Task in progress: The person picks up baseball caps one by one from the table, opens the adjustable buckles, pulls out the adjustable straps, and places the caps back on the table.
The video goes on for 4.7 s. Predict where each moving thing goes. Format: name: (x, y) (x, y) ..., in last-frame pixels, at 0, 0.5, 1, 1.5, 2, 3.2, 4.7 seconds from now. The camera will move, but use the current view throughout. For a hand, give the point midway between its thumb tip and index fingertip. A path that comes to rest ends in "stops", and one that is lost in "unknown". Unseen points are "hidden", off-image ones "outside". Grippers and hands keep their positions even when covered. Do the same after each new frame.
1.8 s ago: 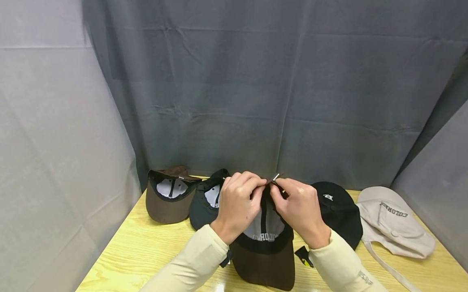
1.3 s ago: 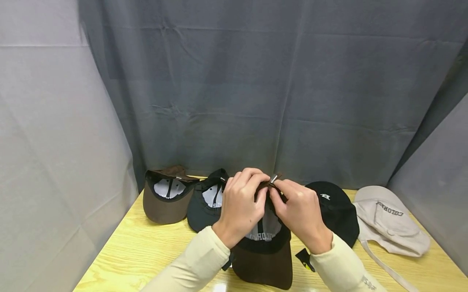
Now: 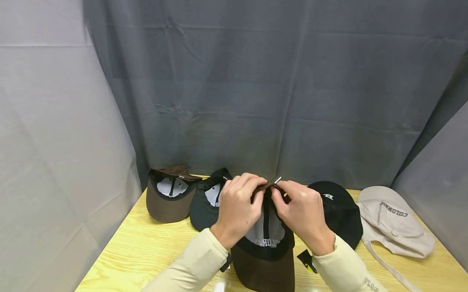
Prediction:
brown baseball cap with white lettering: (263, 238) (262, 239) (266, 238) (262, 234) (262, 238) (263, 223) (271, 228)
left hand: (270, 182) (271, 183) (269, 183) (270, 179) (272, 183) (263, 185) (251, 190)
right hand: (280, 187) (277, 189) (284, 184) (280, 185) (280, 179) (285, 176) (279, 174)

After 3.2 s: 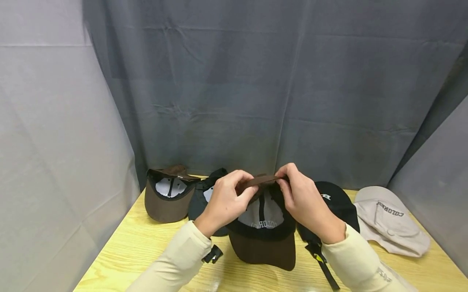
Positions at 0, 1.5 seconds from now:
left hand: (262, 185) (249, 190)

